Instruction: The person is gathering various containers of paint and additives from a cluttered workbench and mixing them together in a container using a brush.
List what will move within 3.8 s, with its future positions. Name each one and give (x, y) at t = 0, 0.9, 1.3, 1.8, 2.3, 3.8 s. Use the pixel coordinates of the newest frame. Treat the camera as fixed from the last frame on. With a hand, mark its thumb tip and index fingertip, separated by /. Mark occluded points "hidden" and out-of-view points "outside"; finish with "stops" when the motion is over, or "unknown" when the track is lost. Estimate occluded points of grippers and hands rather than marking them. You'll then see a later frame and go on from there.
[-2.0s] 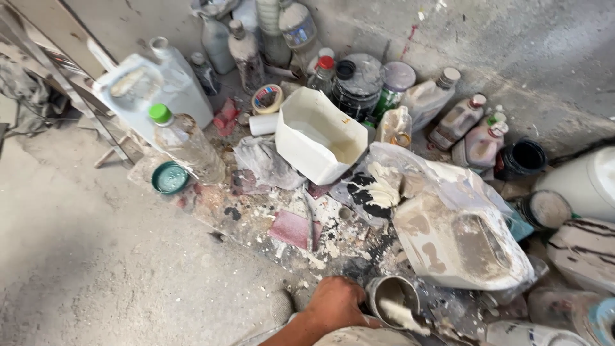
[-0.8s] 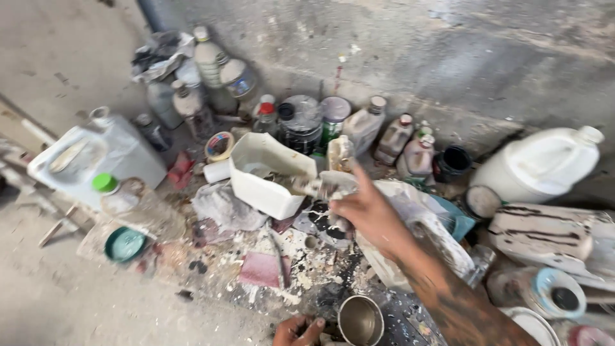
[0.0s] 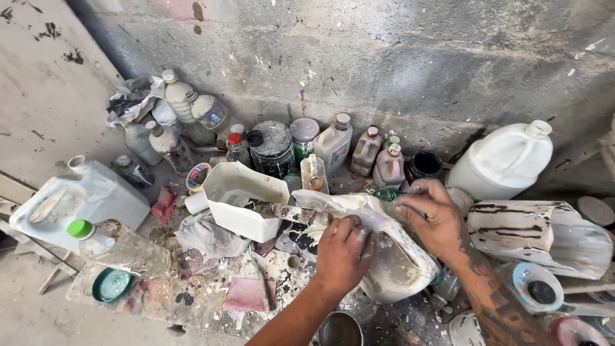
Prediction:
white mesh straining cloth: (354, 207) (346, 184) (340, 163) (373, 217) (356, 278) (326, 328)
left hand: (372, 239)/(368, 231) (374, 222)/(352, 210) (354, 195)/(328, 201) (269, 228)/(272, 221) (299, 286)/(301, 285) outside
right hand: (399, 211)/(398, 199) (378, 159)/(373, 154) (341, 116)/(347, 126) (395, 183)/(391, 182) (409, 307)/(401, 288) outside

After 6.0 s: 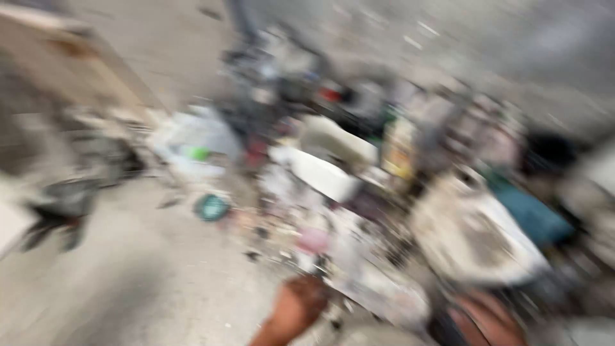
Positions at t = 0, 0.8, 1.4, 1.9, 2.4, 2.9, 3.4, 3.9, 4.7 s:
white mesh straining cloth: (370, 279) (377, 286) (383, 301) (402, 300) (401, 295) (380, 295) (377, 296) (387, 294) (401, 303)
left hand: (317, 304)/(313, 301) (305, 282)/(304, 277) (332, 268)/(336, 248) (463, 284)/(462, 290) (439, 267)/(449, 259) (354, 267)/(357, 253) (332, 319)/(320, 306) (334, 309)/(320, 280) (425, 276)/(440, 259)

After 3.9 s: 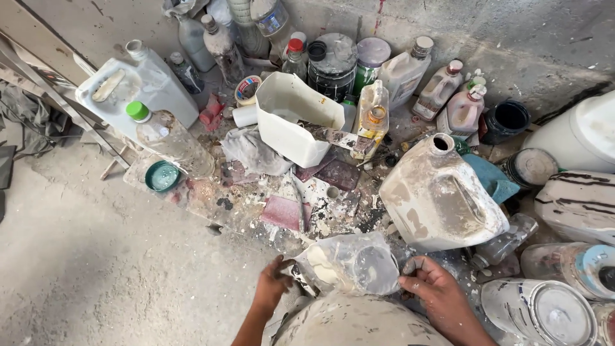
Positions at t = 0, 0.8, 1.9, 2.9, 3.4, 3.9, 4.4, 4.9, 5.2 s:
white mesh straining cloth: (346, 264) (361, 274) (331, 262) (332, 258) (337, 261) (337, 266) (334, 268) stops
paint-stained uncapped plastic jug: (442, 197) (442, 197) (442, 197) (442, 197) (461, 210) outside outside outside outside
left hand: (293, 282)/(277, 255) (385, 247)/(399, 230) (398, 301)/(401, 254) (410, 290)/(412, 243) (418, 303)/(425, 252) (415, 311)/(424, 256) (417, 304)/(424, 258) (416, 304)/(421, 258) (413, 308)/(420, 256)
right hand: (399, 280)/(401, 273) (399, 277)/(401, 271) (408, 287)/(384, 277) (491, 247)/(509, 235) (506, 219)/(529, 194) outside outside/(530, 315) outside/(507, 306) (557, 339)/(501, 298)

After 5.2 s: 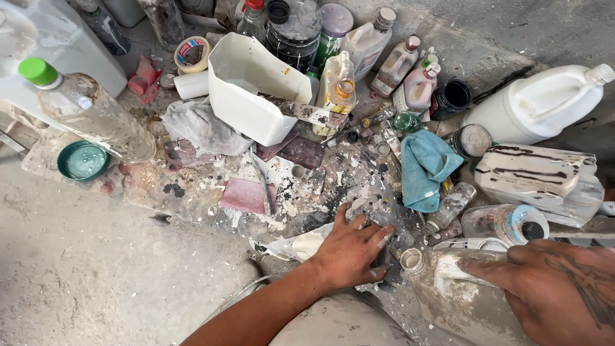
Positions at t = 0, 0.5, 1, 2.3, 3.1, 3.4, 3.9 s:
paint-stained uncapped plastic jug: (476, 298) (472, 296) (473, 296) (486, 299) (494, 300) stops
right hand: (505, 285)/(460, 256) (504, 281)/(457, 252) (502, 282)/(457, 251) (527, 278)/(474, 249) (544, 284)/(485, 246) (538, 285)/(488, 241) (544, 283)/(501, 249)

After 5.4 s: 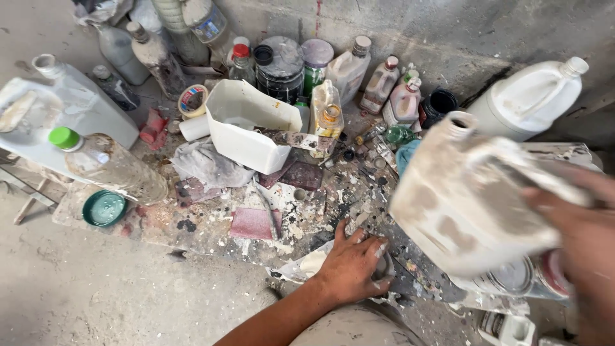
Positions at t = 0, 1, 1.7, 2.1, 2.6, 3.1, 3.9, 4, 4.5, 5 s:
paint-crusted stirring brush: (294, 139) (300, 109) (316, 100) (384, 124) hidden hidden hidden hidden hidden hidden
cut-open white plastic container: (252, 126) (252, 126) (248, 124) (263, 133) (483, 187) (531, 269) (521, 259) (520, 260) (520, 261) (525, 265)
left hand: (392, 285)/(389, 241) (389, 261)/(392, 245) (379, 250)/(383, 237) (380, 254)/(387, 243) (393, 283)/(392, 244) (393, 285)/(387, 239) (392, 285)/(385, 242) stops

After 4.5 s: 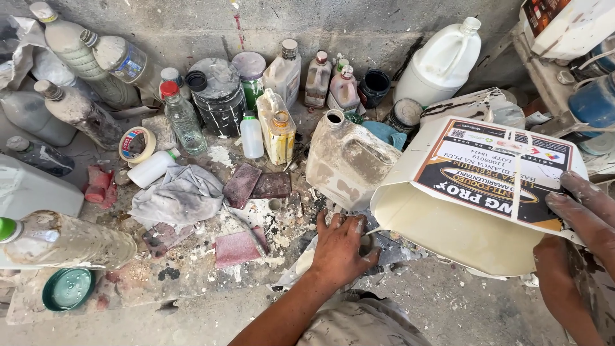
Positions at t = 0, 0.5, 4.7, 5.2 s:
paint-crusted stirring brush: hidden hidden (434, 135) (285, 135)
cut-open white plastic container: (473, 197) (477, 198) (375, 115) (212, 156)
right hand: (549, 239)/(556, 192) (548, 238)/(562, 192) (416, 173)/(421, 112) (249, 157)/(250, 160)

